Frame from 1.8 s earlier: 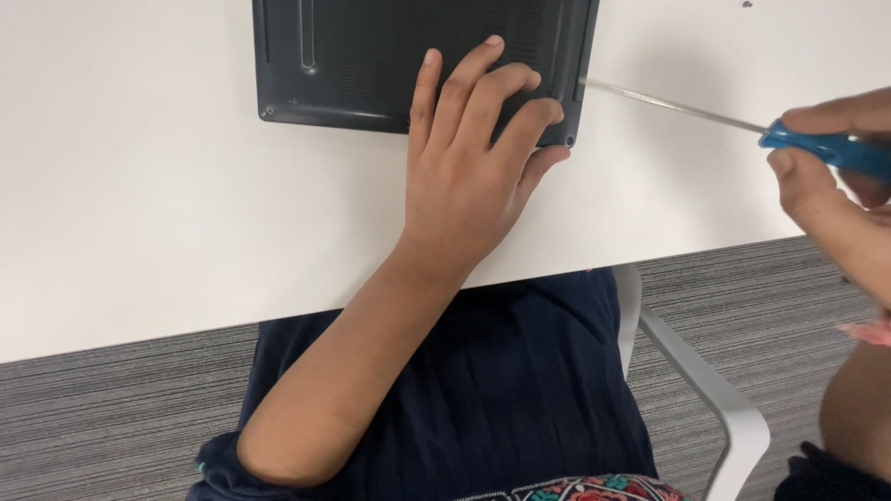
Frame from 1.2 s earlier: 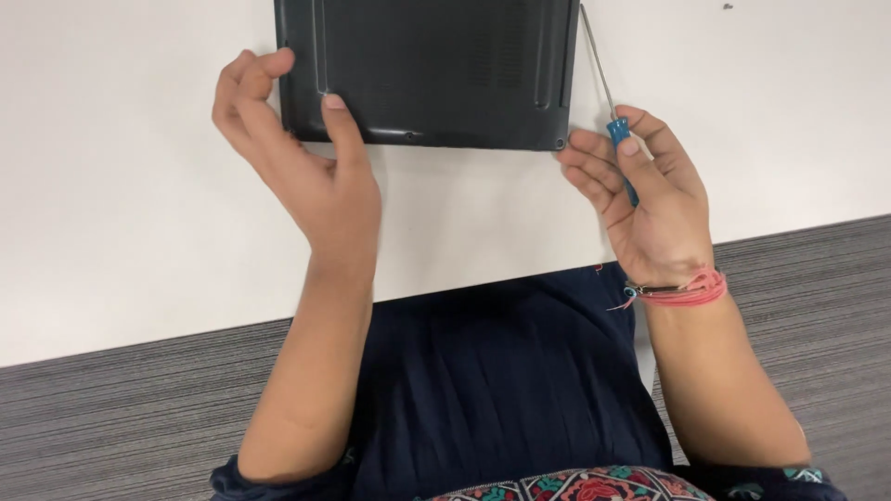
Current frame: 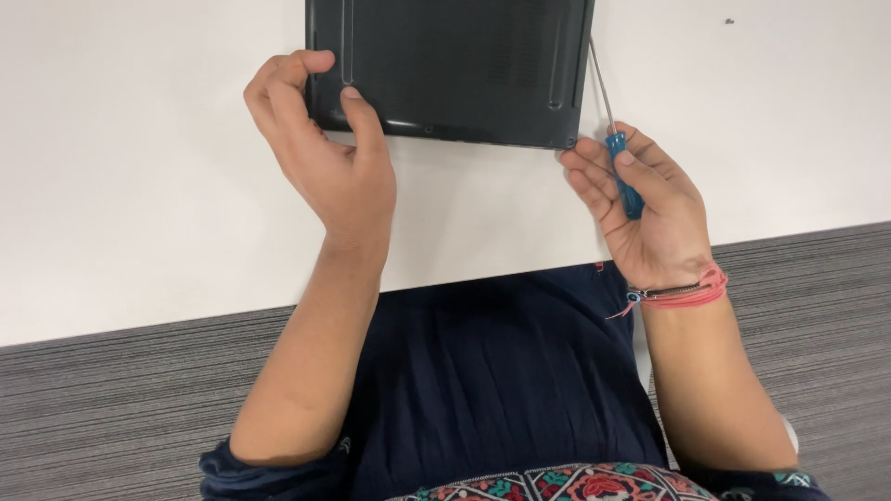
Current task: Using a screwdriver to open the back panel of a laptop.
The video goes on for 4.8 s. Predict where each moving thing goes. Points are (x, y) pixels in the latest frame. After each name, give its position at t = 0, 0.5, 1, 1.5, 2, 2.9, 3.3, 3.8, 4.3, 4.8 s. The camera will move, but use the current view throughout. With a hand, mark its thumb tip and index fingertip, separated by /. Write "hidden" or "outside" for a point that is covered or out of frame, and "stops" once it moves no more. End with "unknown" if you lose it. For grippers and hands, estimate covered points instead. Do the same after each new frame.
black laptop: (448, 58) (452, 57) (491, 57) (521, 63) (524, 40) (489, 15) (478, 31) (497, 55) stops
blue-handled screwdriver: (613, 131) (605, 121) (644, 105) (702, 82) outside (643, 52) (627, 79) (651, 158) (626, 163) (607, 168)
left hand: (348, 98)/(331, 67) (397, 83)/(359, 63) (345, 115)/(351, 105) (422, 182)/(398, 78) (438, 174)/(427, 88) (481, 138)/(485, 113) (494, 154)/(493, 124) (494, 156)/(498, 127) (493, 157)/(496, 125) (489, 157)/(490, 124)
right hand: (624, 152)/(605, 129) (596, 144)/(610, 114) (624, 131)/(651, 100) (683, 98)/(712, 76) (658, 0)/outside unknown

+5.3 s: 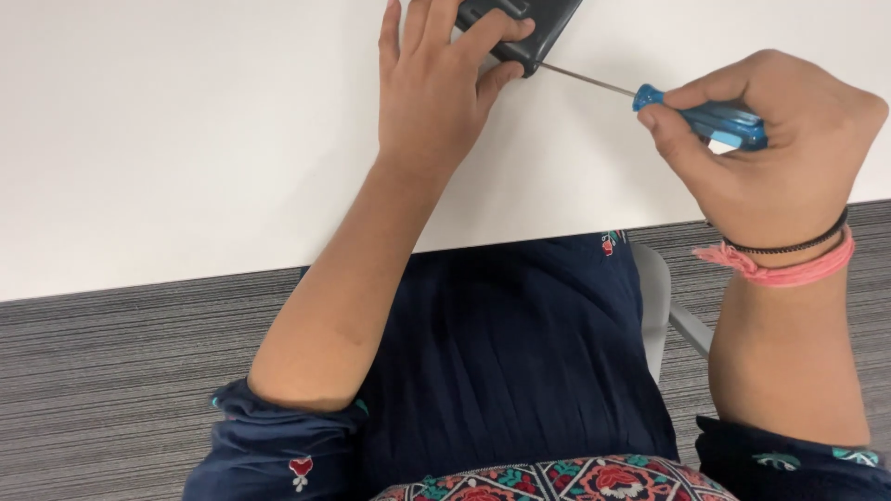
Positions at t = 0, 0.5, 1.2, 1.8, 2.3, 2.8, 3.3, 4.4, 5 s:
blue-handled screwdriver: (642, 96) (656, 51) (617, 38) (596, 2) outside outside outside hidden (583, 13)
left hand: (514, 69)/(514, 28) (515, 44)/(516, 4) (514, 45)/(515, 3) (514, 45)/(517, 3) (517, 37)/outside (577, 16)/(568, 15) (582, 31)/(568, 16) (557, 37)/(565, 16) (586, 38)/(567, 21)
right hand: (650, 104)/(682, 102) (686, 71)/(698, 46) (616, 66)/(644, 34) (721, 61)/(720, 53) (765, 18)/(735, 37) (714, 11)/(696, 32) (743, 15)/(705, 42) (629, 13)/(627, 27) (740, 33)/(691, 55)

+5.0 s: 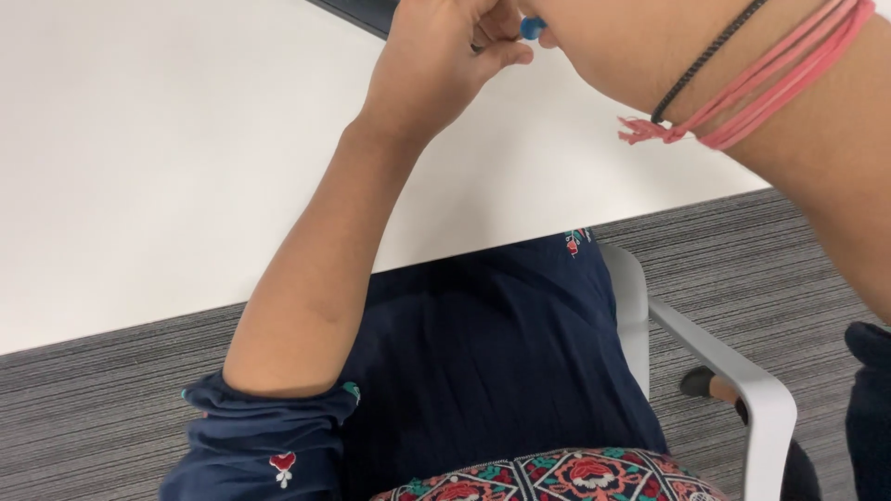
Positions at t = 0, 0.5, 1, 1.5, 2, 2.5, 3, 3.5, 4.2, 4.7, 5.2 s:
blue-handled screwdriver: (530, 28) (542, 16) (532, 39) (535, 58) (544, 56) (540, 56) (563, 57) (532, 66) (565, 64) (563, 61) (555, 60)
left hand: (531, 47)/(512, 33) (528, 40)/(526, 25) (451, 72)/(440, 0) (452, 95)/(443, 27) stops
right hand: (669, 33)/(633, 57) (545, 72)/(585, 41) (601, 48)/(589, 21) (569, 53)/(574, 21) (576, 45)/(583, 14) (586, 43)/(599, 20) (602, 59)/(604, 35) (580, 68)/(568, 43) (568, 94)/(630, 53) (568, 91)/(609, 44) (593, 63)/(595, 43)

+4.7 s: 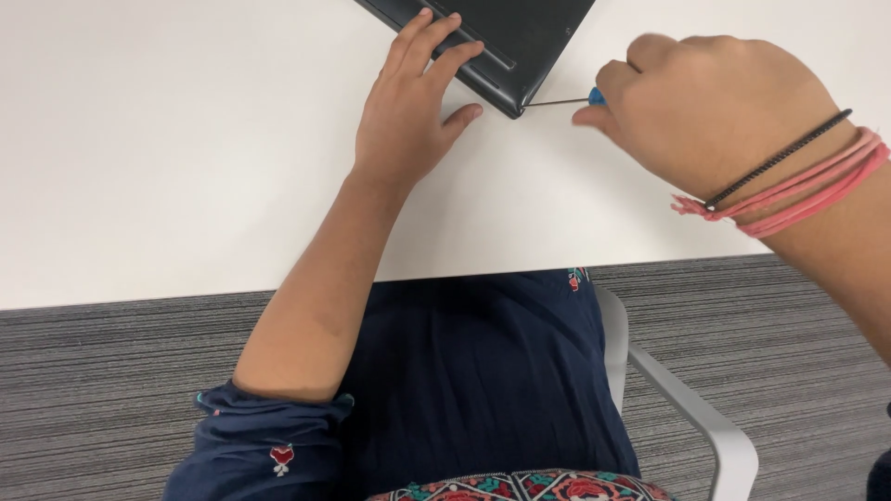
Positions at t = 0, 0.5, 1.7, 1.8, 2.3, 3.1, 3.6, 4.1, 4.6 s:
blue-handled screwdriver: (593, 97) (586, 96) (638, 123) (637, 109) (633, 114) (623, 108) (596, 94) (597, 87) (567, 94)
left hand: (479, 116)/(479, 54) (479, 114)/(478, 52) (507, 100)/(511, 71) (506, 94)/(513, 71) (504, 82)/(507, 77) (499, 84)/(505, 78) (496, 83)/(501, 77) (497, 92)/(506, 81) (498, 91)/(505, 85)
right hand: (594, 125)/(637, 88) (621, 103)/(625, 86) (637, 142)/(655, 131) (641, 132)/(655, 121) (656, 127)/(652, 113) (652, 115)/(644, 104) (612, 102)/(619, 93) (606, 113)/(650, 81) (603, 106)/(619, 91)

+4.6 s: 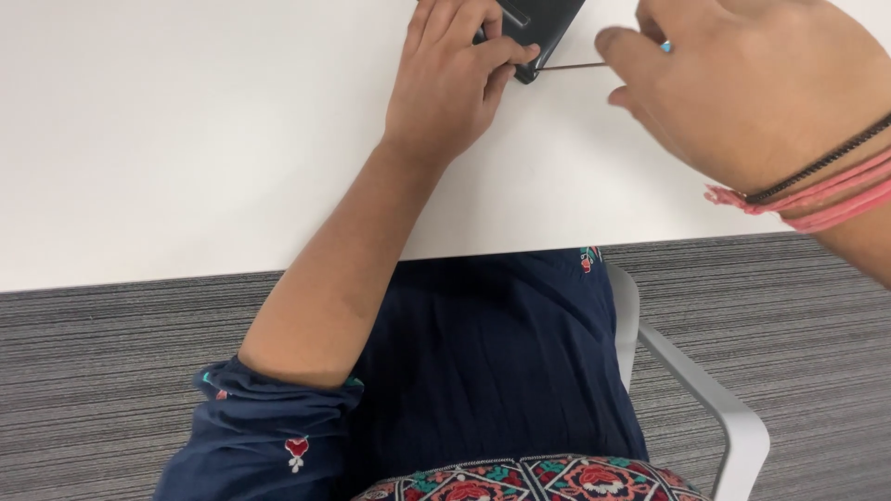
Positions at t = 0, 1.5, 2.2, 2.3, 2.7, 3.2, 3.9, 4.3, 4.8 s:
blue-handled screwdriver: (601, 64) (613, 72) (652, 61) (605, 67) (557, 55) (529, 62) (544, 77) (534, 72) (527, 66)
left hand: (515, 63)/(524, 56) (514, 65)/(522, 60) (510, 73)/(526, 62) (514, 75)/(532, 59) (509, 72)/(529, 55) (505, 72)/(521, 60) (507, 81)/(524, 59) stops
right hand: (643, 78)/(664, 61) (657, 92)/(654, 68) (604, 88)/(618, 83) (566, 88)/(580, 82) (537, 72)/(551, 70) (538, 76)/(551, 57) (540, 88)/(552, 65) (533, 83)/(549, 71) (533, 84)/(546, 68)

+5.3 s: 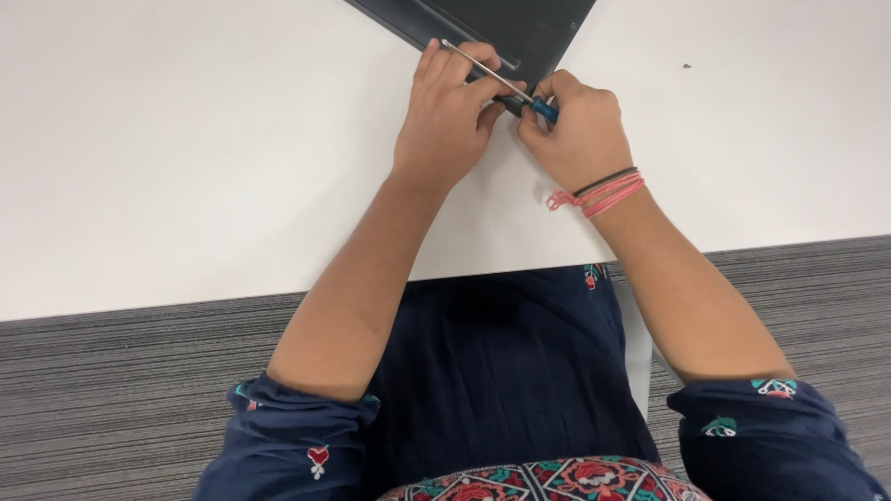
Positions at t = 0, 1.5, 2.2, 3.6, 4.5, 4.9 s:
blue-handled screwdriver: (529, 100) (533, 103) (648, 134) (633, 127) (573, 113) (623, 100)
left hand: (500, 106)/(515, 90) (501, 108)/(515, 95) (520, 99)/(515, 89) (517, 100)/(517, 88) stops
right hand: (528, 112)/(542, 107) (541, 103)/(547, 94) (665, 154)/(656, 125) (654, 142)/(637, 110) (625, 110)/(590, 96) (644, 99)/(636, 92)

